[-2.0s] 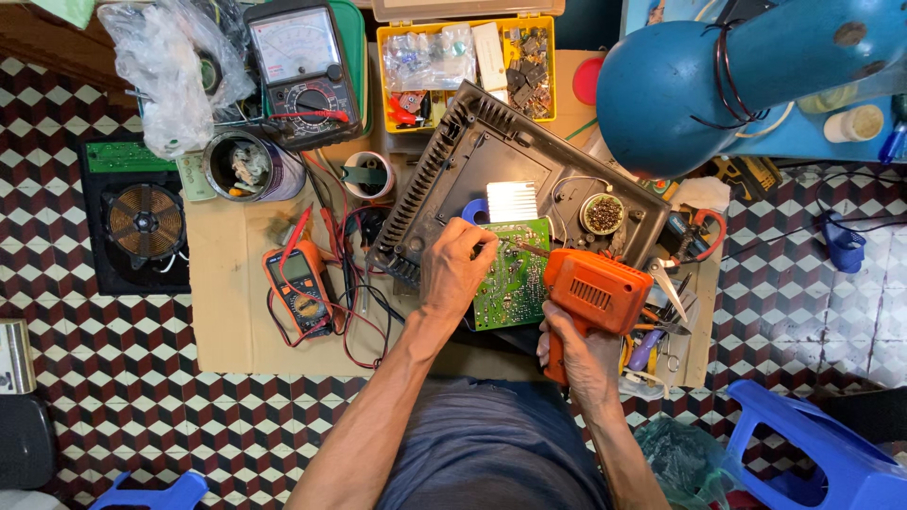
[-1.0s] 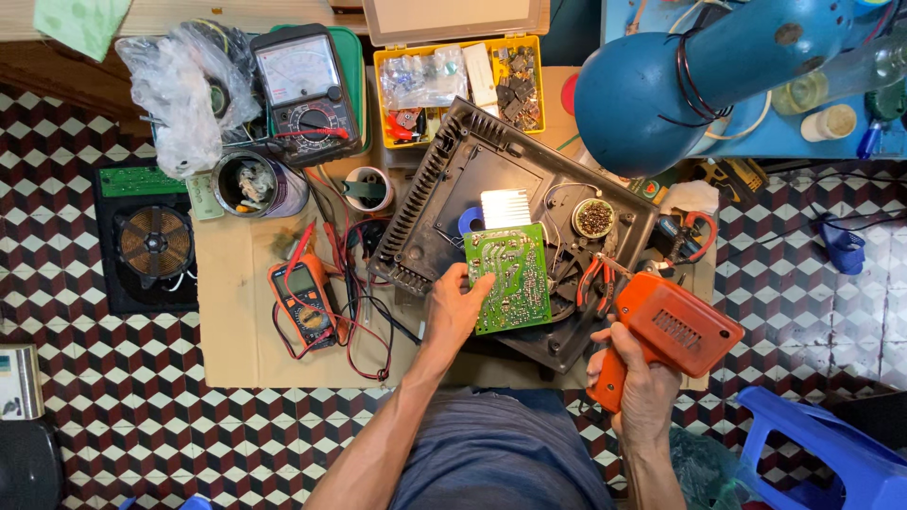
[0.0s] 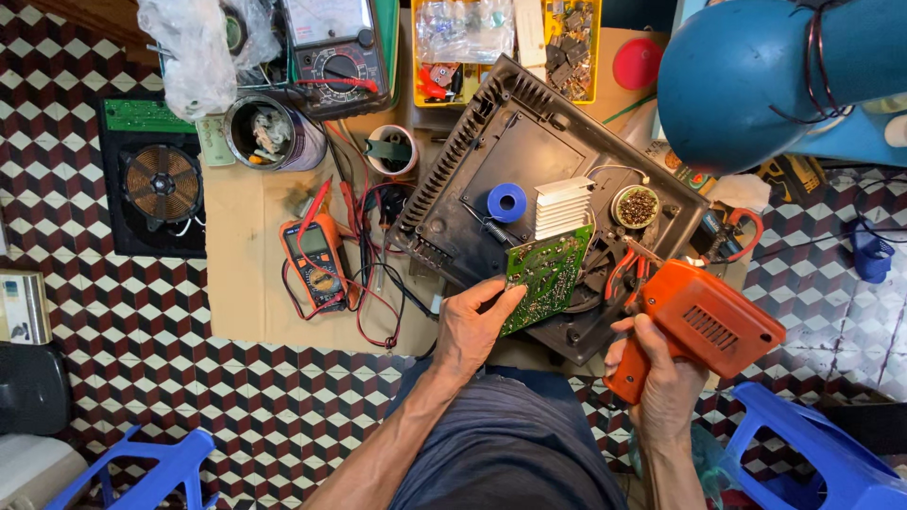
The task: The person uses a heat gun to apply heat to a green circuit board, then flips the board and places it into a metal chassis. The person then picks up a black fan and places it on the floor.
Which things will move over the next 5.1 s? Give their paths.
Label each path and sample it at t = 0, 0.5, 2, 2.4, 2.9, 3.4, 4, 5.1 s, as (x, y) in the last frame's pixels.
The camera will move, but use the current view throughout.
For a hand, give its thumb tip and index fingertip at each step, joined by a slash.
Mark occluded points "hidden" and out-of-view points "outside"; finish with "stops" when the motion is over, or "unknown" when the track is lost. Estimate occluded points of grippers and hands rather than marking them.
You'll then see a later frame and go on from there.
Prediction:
orange soldering gun: (706, 320) (718, 327) (736, 306) (729, 305) (727, 302) (732, 305) stops
left hand: (519, 292)/(517, 285) (519, 293)/(519, 286) (504, 258)/(499, 252) stops
right hand: (644, 319)/(637, 314) (655, 323)/(654, 309) (677, 303)/(683, 292) stops

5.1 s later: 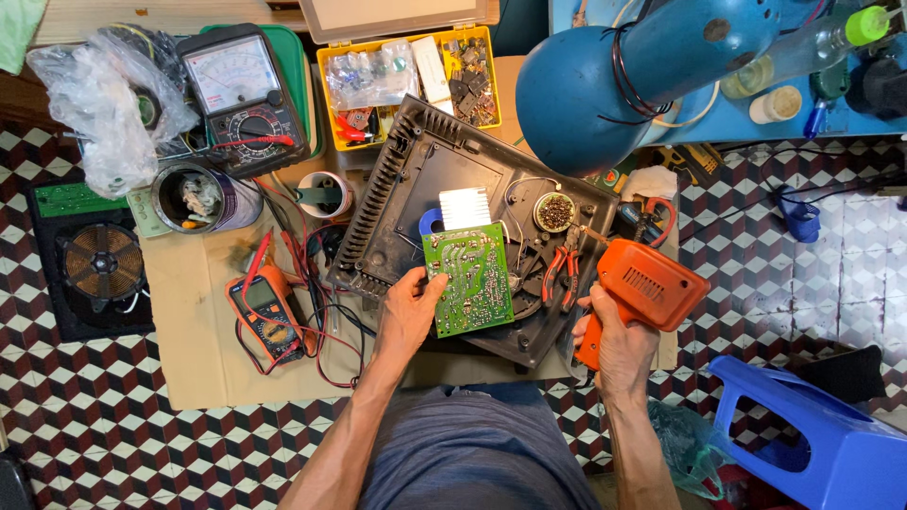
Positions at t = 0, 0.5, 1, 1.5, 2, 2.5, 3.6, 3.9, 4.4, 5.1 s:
orange soldering gun: (648, 286) (642, 284) (642, 284) (643, 284) (647, 284) (567, 297) (546, 291) stops
right hand: (596, 290)/(601, 282) (593, 289)/(600, 279) (594, 290)/(599, 281) (593, 289)/(600, 279) (596, 291)/(600, 282) (521, 317)/(522, 313) (504, 313)/(509, 309) stops

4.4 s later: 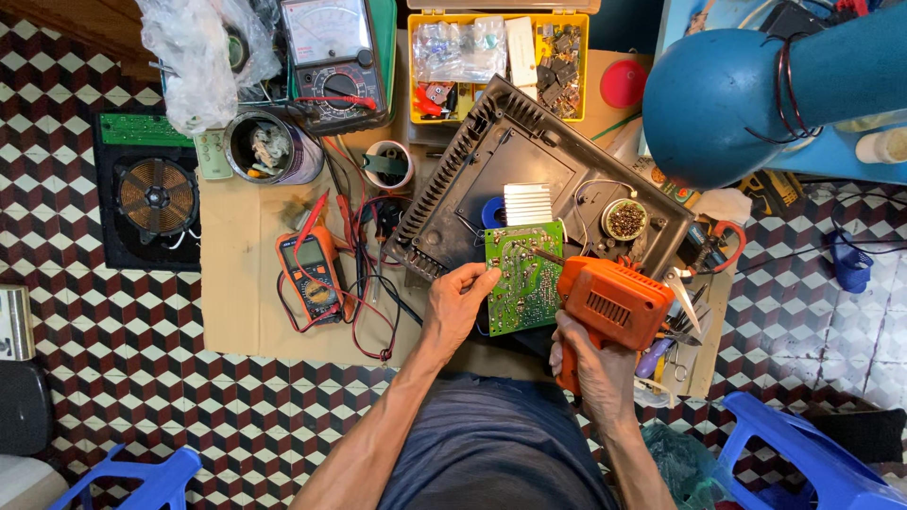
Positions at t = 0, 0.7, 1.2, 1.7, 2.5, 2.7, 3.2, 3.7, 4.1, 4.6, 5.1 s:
orange soldering gun: (612, 303) (610, 302) (611, 303) (610, 304) (609, 305) (611, 308) (626, 311) (615, 302) (613, 302) (612, 302) (630, 317)
right hand: (563, 317)/(563, 317) (561, 318)/(561, 315) (560, 320)/(561, 317) (560, 322)/(560, 318) (560, 322)/(560, 319) (560, 322)/(562, 317) (572, 326)/(573, 319) (566, 318)/(561, 310) (564, 318)/(560, 311) (564, 320)/(561, 316) (583, 330)/(578, 321)

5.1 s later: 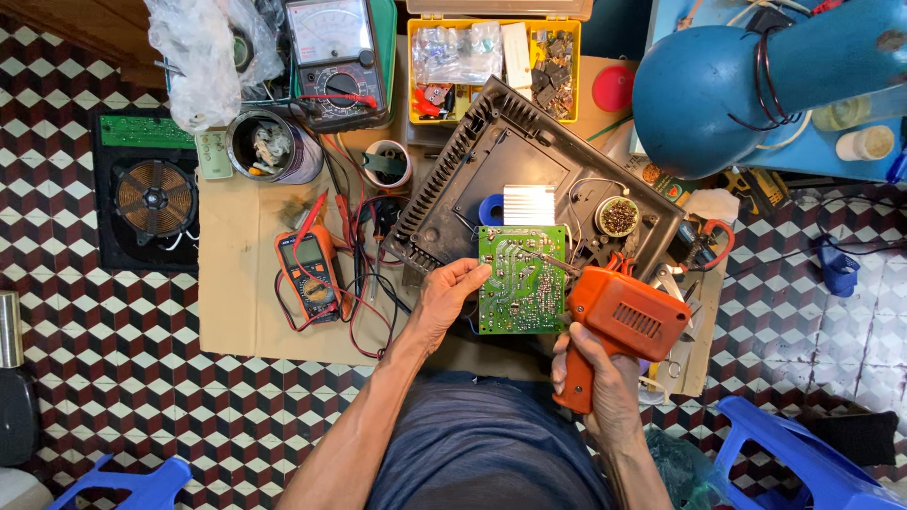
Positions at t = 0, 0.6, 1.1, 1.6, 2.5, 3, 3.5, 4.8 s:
orange soldering gun: (625, 315) (695, 328) (707, 327) (694, 323) (717, 314) (722, 302) (707, 284) (725, 293)
left hand: (486, 270)/(496, 272) (478, 267)/(489, 274) (494, 275)/(497, 274) (494, 271)/(497, 267) (478, 259)/(473, 251) (492, 241)/(478, 217) (501, 237)/(488, 213) (490, 240)/(486, 228)
right hand: (580, 328)/(575, 321) (644, 330)/(630, 318) (651, 330)/(643, 315) (637, 328)/(632, 318) (662, 311)/(658, 307) (674, 299)/(668, 296) (663, 285)/(656, 282) (677, 292)/(674, 283)

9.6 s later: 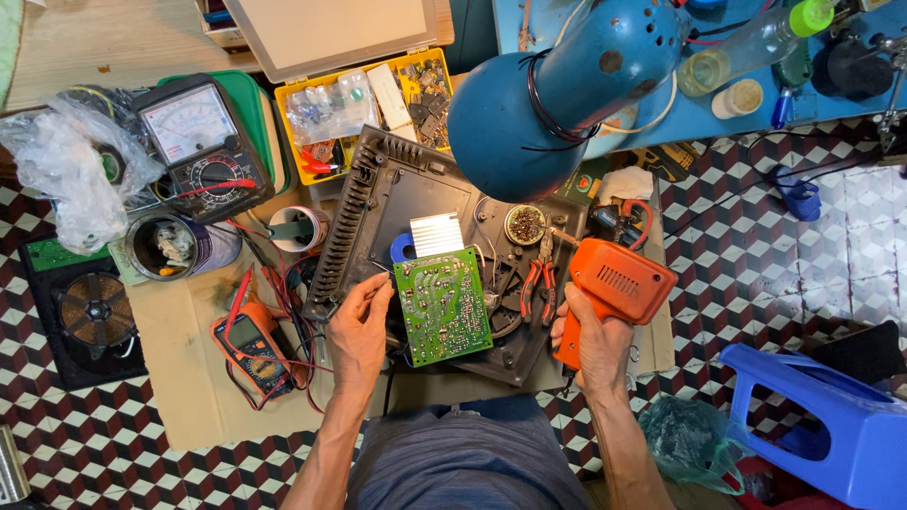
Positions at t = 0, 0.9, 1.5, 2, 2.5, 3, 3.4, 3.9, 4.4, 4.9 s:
right hand: (571, 291)/(575, 286) (578, 297)/(573, 298) (572, 303)/(567, 314) (570, 303)/(562, 316) (569, 299)/(564, 309) (567, 293)/(563, 304) (565, 294)/(561, 302) (565, 295)/(565, 293) (571, 300)/(568, 308) (565, 293)/(563, 298)

